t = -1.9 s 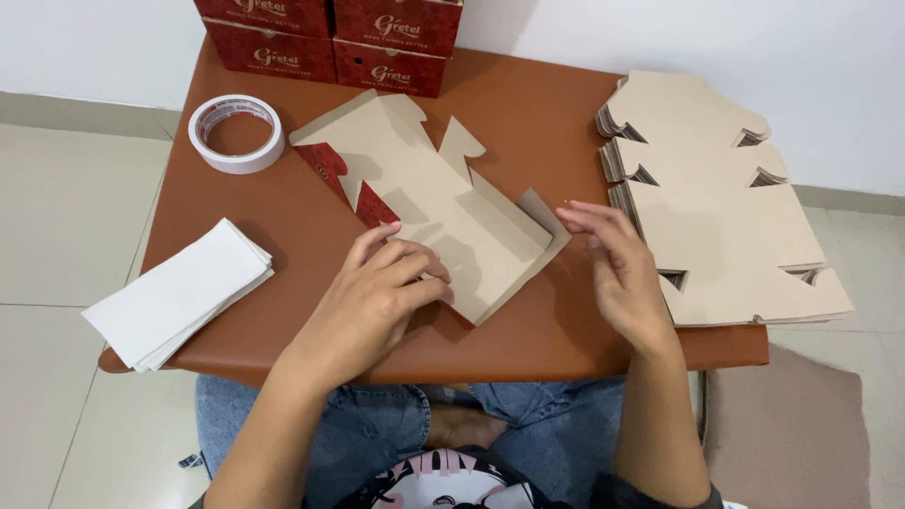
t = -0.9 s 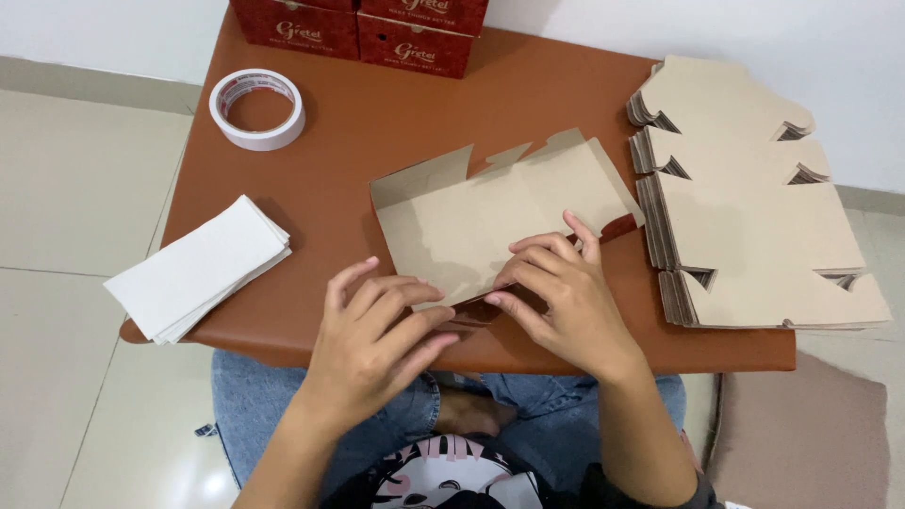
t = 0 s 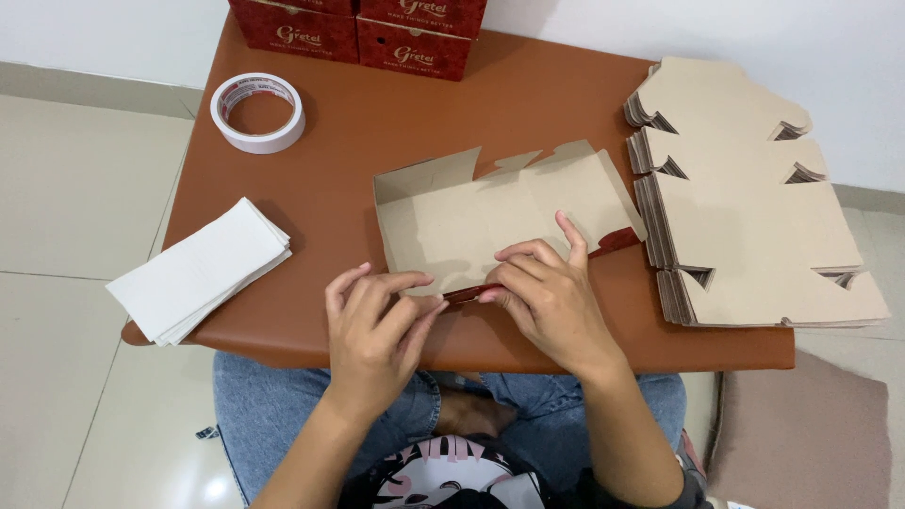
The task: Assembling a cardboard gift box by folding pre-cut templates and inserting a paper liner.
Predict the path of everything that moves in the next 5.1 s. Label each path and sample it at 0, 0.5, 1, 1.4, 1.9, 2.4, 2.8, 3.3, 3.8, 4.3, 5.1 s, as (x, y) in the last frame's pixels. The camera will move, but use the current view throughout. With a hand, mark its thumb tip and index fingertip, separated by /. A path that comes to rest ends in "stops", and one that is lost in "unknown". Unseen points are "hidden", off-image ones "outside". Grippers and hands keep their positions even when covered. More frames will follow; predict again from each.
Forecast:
red and tan cardboard gift box: (502, 226) (504, 221) (505, 214) (501, 222) (499, 226) (503, 226) (500, 225) (494, 224) (485, 220) (476, 207) (472, 202)
left hand: (439, 303)/(437, 305) (449, 296)/(451, 303) (453, 289)/(447, 292) (452, 287)/(446, 292) (436, 277)/(433, 283) (444, 286)/(438, 290) (447, 289)/(439, 295) (450, 289)/(445, 291) (408, 319)/(436, 300) (469, 315)/(496, 284) (407, 257)/(413, 258)
right hand: (476, 292)/(491, 289) (502, 277)/(505, 279) (565, 284)/(578, 245) (545, 277)/(537, 276) (542, 284)/(546, 288) (522, 273)/(517, 273) (500, 279)/(489, 287) (496, 279)/(476, 276) (544, 291)/(519, 297) (517, 342)/(533, 301) (507, 281)/(510, 283)

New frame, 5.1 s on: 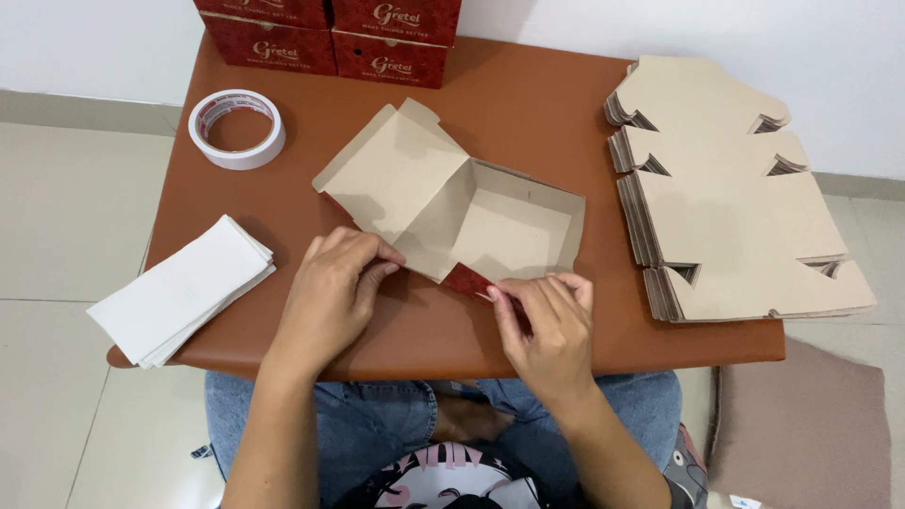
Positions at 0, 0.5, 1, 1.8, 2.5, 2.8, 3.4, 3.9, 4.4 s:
red and tan cardboard gift box: (452, 209) (454, 216) (454, 216) (452, 214) (469, 223) (482, 235) (484, 232) (488, 215) (502, 215)
left hand: (390, 267)/(396, 268) (438, 281)/(432, 278) (460, 279)/(468, 267) (479, 282)/(477, 287) (440, 270)/(448, 284) (396, 261)/(430, 247) (416, 116)/(411, 141) (458, 101)/(451, 114) (371, 203)/(358, 146)
right hand: (491, 287)/(494, 289) (490, 288)/(480, 287) (487, 289)/(483, 281) (497, 288)/(498, 291) (583, 244)/(567, 210) (568, 279)/(551, 252) (586, 141)/(557, 143) (574, 141)/(557, 136) (618, 181)/(626, 136)

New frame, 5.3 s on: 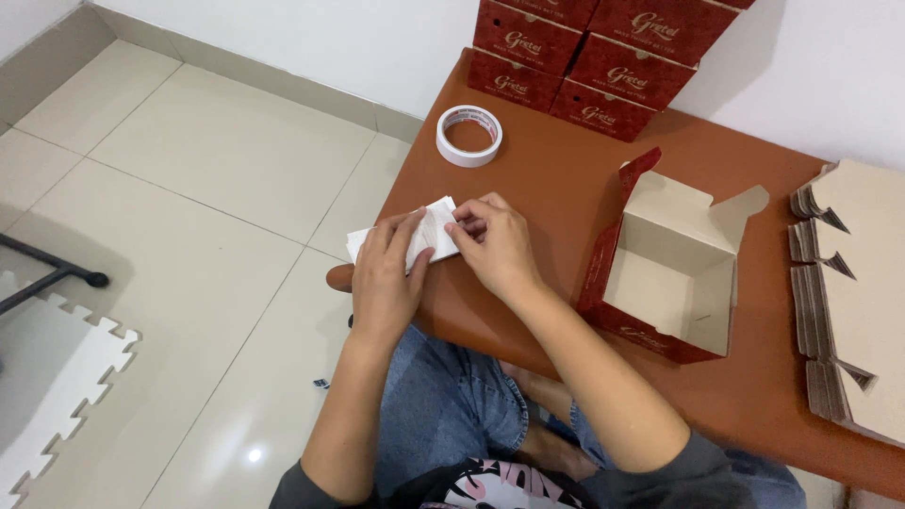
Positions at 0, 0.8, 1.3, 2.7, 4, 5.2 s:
red and tan cardboard gift box: (669, 266) (669, 266) (669, 266) (711, 254) (698, 282) (686, 285)
white paper liner: (417, 235) (682, 270) (660, 301) (684, 292) hidden hidden
left hand: (430, 251)/(424, 212) (622, 251)/(630, 242) (589, 265)/(610, 251) (676, 196)/(682, 165) (646, 325)/(666, 291) (634, 320)/(653, 304)
right hand: (454, 231)/(453, 221) (733, 288)/(723, 286) (700, 305)/(702, 304) (811, 242)/(804, 210) (725, 356)/(748, 316) (711, 353)/(716, 342)

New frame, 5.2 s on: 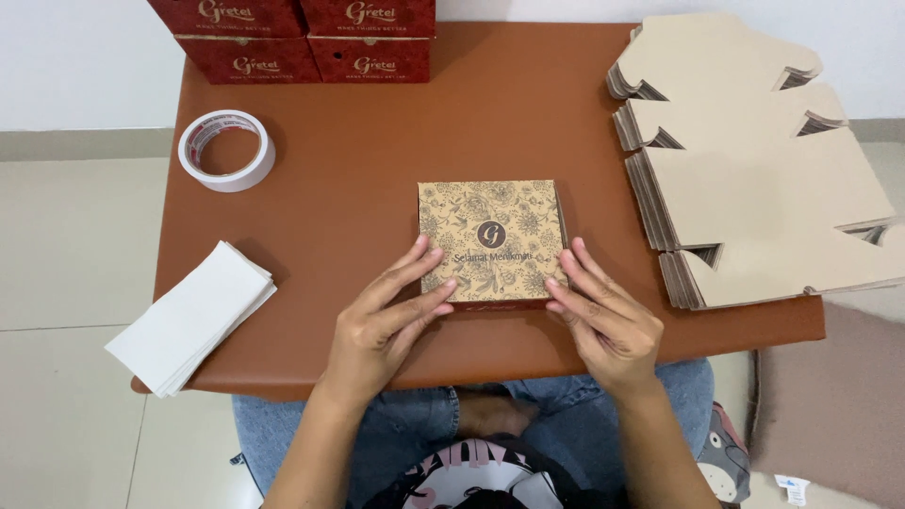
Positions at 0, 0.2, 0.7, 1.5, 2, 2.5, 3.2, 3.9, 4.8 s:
red and tan cardboard gift box: (491, 243) (494, 238) (513, 136) (486, 46) (483, 37) (485, 33) (488, 37) (487, 38) (496, 44)
left hand: (451, 304)/(456, 284) (442, 292)/(437, 244) (450, 177)/(447, 142) (439, 120)/(429, 72) (449, 127)/(437, 74) (267, 104)/(189, 72) (253, 94)/(187, 36) (255, 99)/(180, 47) (463, 287)/(453, 231)
right hand: (549, 295)/(546, 286) (539, 303)/(545, 273) (558, 188)/(554, 150) (527, 88)/(519, 52) (523, 82)/(515, 43) (432, 82)/(439, 35) (433, 58)/(438, 39) (434, 72)/(447, 38) (527, 298)/(533, 247)

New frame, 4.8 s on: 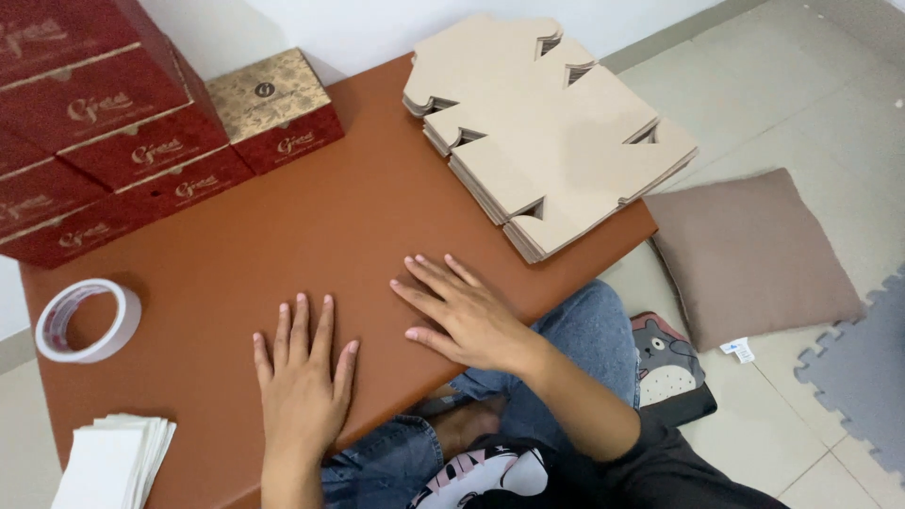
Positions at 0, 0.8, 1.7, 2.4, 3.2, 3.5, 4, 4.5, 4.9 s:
flat pre-cut cardboard box template: (544, 127) (547, 117) (425, 260) (333, 315) (313, 291) (303, 291) (311, 286) (302, 290) (326, 308)
left hand: (356, 348)/(324, 303) (358, 355)/(327, 309) (352, 395)/(364, 328) (309, 468)/(334, 409) (310, 398)/(295, 371) (302, 398)/(296, 373) (305, 397)/(296, 372) (302, 400)/(295, 371) (355, 460)/(305, 381)
right hand: (410, 333)/(396, 284) (559, 234)/(542, 219) (358, 413)/(367, 402) (444, 389)/(404, 362) (379, 395)/(365, 334) (311, 474)/(301, 394) (430, 373)/(425, 307) (326, 452)/(313, 377) (435, 410)/(401, 326)

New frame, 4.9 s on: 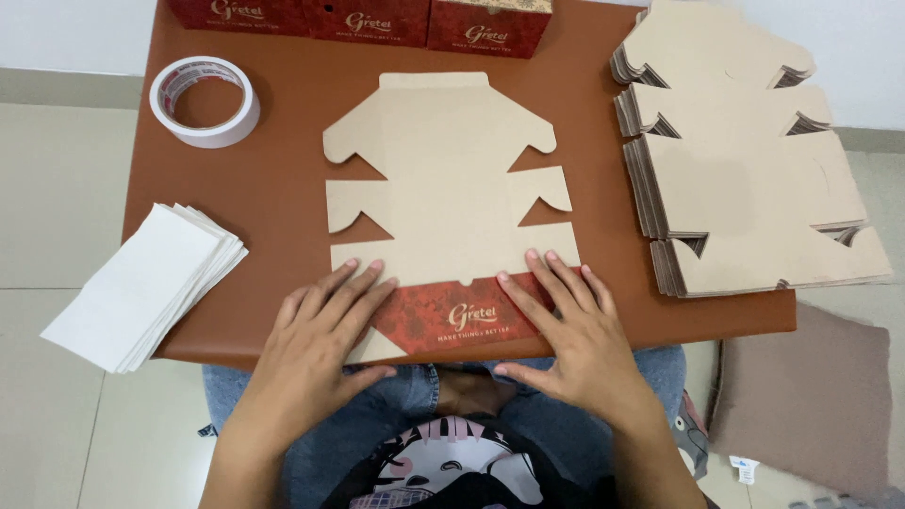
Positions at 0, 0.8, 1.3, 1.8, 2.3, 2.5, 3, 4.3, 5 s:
flat pre-cut cardboard box template: (448, 219) (455, 234) (458, 234) (447, 232) (459, 233) (454, 232) (455, 228) (481, 219) (468, 224)
left hand: (392, 377)/(388, 278) (369, 261)/(334, 239) (370, 273)/(398, 241) (427, 274)/(418, 224) (404, 279)/(377, 221) (472, 316)/(473, 254) (417, 255)/(352, 142) (399, 226)/(367, 191) (414, 238)/(395, 186)
right hand: (492, 373)/(504, 277) (539, 261)/(594, 195) (387, 374)/(411, 286) (436, 277)/(449, 211) (539, 297)/(558, 240) (487, 338)/(489, 270) (498, 268)/(532, 171) (539, 229)/(559, 202) (427, 288)/(427, 219)

